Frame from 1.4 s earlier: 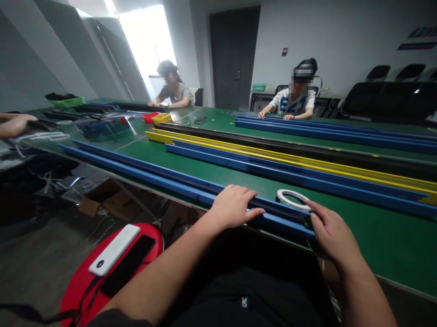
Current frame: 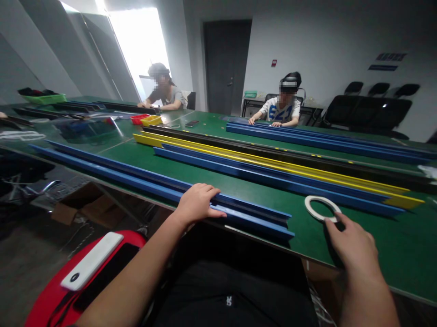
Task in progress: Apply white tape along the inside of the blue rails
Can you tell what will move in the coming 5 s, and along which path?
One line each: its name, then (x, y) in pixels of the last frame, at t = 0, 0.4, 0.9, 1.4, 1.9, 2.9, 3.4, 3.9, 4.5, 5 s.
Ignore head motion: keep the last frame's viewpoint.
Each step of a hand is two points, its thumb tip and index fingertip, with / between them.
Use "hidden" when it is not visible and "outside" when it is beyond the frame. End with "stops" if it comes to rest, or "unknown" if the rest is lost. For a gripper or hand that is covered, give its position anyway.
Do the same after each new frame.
long blue channel rail: (174, 188) (173, 191) (201, 199) (213, 200) (212, 200) (212, 196) (154, 156) outside outside (384, 213)
white tape roll: (322, 209) (307, 203) (299, 205) stops
left hand: (226, 216)/(220, 193) (232, 221)/(226, 197) (279, 237)/(261, 209) (281, 231)/(279, 216) (232, 217)/(228, 212) (181, 185)/(192, 180) (141, 150)/(165, 144) outside/(228, 32) outside/(380, 132) (354, 210)/(316, 203)
right hand: (327, 217)/(336, 214) (323, 213)/(323, 211) (325, 225)/(320, 228) (294, 227)/(295, 238) (290, 230)/(291, 223) (306, 238)/(318, 213) (276, 257)/(296, 240) (237, 249)/(248, 218) unknown

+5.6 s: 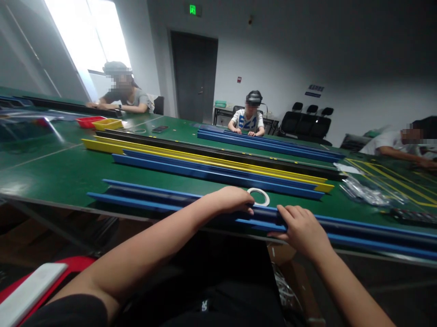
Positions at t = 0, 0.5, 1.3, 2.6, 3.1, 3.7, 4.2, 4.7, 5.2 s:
long blue channel rail: (294, 225) (306, 231) (340, 238) (336, 235) (333, 235) (318, 231) stops
white tape roll: (257, 196) (257, 196) (257, 196) (256, 197) (239, 200) (235, 201) (233, 203) (235, 205) (252, 210)
left hand: (253, 215)/(249, 210) (198, 221)/(204, 194) (258, 232)/(244, 214) (220, 206)/(222, 198) (219, 207)/(223, 197) (219, 208)/(223, 198) (220, 209)/(223, 198) (218, 206)/(218, 205) (215, 203)/(213, 205)
right hand: (273, 230)/(278, 208) (298, 240)/(300, 217) (260, 212)/(261, 215) (265, 195)/(266, 194) (253, 208)/(248, 202) (249, 209)/(245, 203) (246, 212)/(242, 206) (247, 211)/(242, 204) (256, 211)/(254, 206)

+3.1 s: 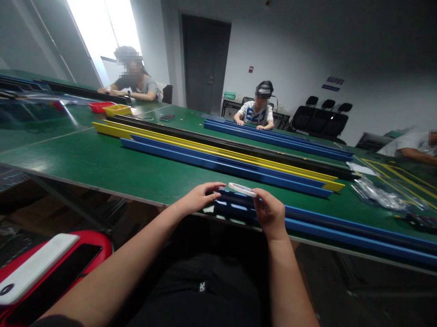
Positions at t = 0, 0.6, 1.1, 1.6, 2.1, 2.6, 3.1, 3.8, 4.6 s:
long blue channel rail: (341, 232) (324, 227) (322, 226) (322, 226) (322, 226) (322, 226) (322, 226) (322, 226) (333, 230)
white tape roll: (242, 190) (238, 189) (234, 191) (235, 192) (254, 196) (271, 204) (269, 204) (265, 203) (269, 206)
left hand: (221, 195)/(226, 186) (221, 196)/(226, 187) (223, 197)/(226, 187) (221, 194)/(220, 193) (218, 191)/(215, 193) (218, 195)/(217, 198) (217, 195)/(216, 198) (216, 194)/(214, 197) (218, 196)/(225, 186)
right hand: (256, 198)/(252, 192) (252, 199)/(248, 193) (249, 202)/(245, 196) (250, 201)/(246, 194) (259, 201)/(257, 196) (264, 206)/(268, 204) (260, 205)/(267, 203) stops

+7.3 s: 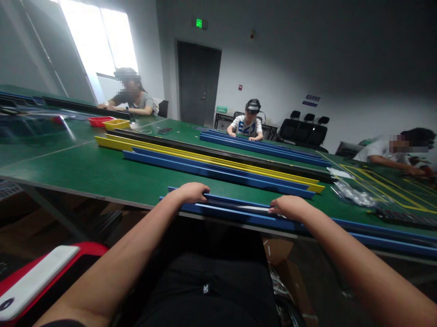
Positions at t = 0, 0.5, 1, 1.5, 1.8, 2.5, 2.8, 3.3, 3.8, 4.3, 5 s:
long blue channel rail: (307, 222) (304, 223) (307, 222) (308, 224) (305, 224) (253, 213) (236, 211) (240, 211) (247, 212) (252, 213) (250, 213)
white tape roll: (280, 213) (299, 211) (298, 209) (298, 211) (298, 214) (271, 210) (283, 212) (295, 211) stops
left hand: (206, 201)/(207, 197) (208, 201)/(207, 198) (233, 206)/(231, 203) (264, 213)/(260, 208) (265, 213)/(261, 209) (222, 204)/(220, 201) (202, 201)/(203, 196) (203, 201)/(202, 197) (203, 201)/(201, 198) (203, 201)/(203, 197) (211, 202)/(212, 198)
right hand: (269, 211)/(274, 211) (267, 216)/(274, 212) (266, 217)/(273, 210) (266, 218)/(271, 211) (272, 211)/(272, 209) (256, 203)/(254, 201) (264, 208)/(273, 205) (262, 214)/(269, 209) stops

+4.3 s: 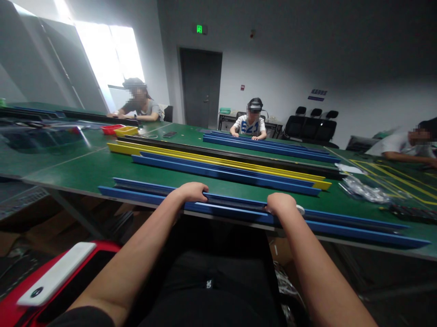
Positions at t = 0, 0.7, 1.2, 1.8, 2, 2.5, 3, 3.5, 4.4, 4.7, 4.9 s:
long blue channel rail: (253, 210) (252, 210) (250, 211) (256, 212) (255, 211) (252, 213) (217, 205) (209, 203) (201, 202) (217, 204) (224, 206)
white tape roll: (298, 210) (298, 209) (298, 210) (297, 208) (297, 209) (298, 212) (271, 208) (289, 202) (288, 206) stops
left hand: (206, 200)/(206, 196) (214, 201)/(214, 197) (237, 206)/(236, 201) (259, 211)/(256, 206) (259, 210)/(257, 206) (260, 209)/(257, 207) (219, 200)/(218, 198) (211, 199)/(212, 196) (224, 201)/(222, 198) (242, 205)/(239, 201) (252, 207)/(249, 203)
right hand: (266, 211)/(270, 209) (267, 210)/(270, 208) (267, 211)/(270, 209) (267, 212)/(270, 207) (268, 211)/(270, 208) (270, 208)/(272, 208) (255, 203)/(256, 197) (258, 206)/(263, 204) (264, 203)/(263, 204) stops

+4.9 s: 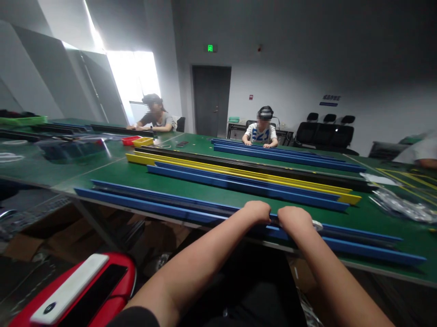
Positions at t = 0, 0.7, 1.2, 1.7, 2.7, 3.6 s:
long blue channel rail: (239, 221) (219, 215) (194, 211) (181, 208) stops
white tape roll: (315, 225) (287, 226) (320, 226) (318, 228) (319, 229) (321, 231)
left hand: (271, 223)/(266, 218) (259, 219)/(255, 216) (225, 214)/(225, 211) (233, 214)/(231, 211) (276, 224)/(271, 219) (281, 225)/(273, 221)
right hand: (285, 219)/(283, 220) (278, 219)/(275, 216) (281, 225)/(287, 222) stops

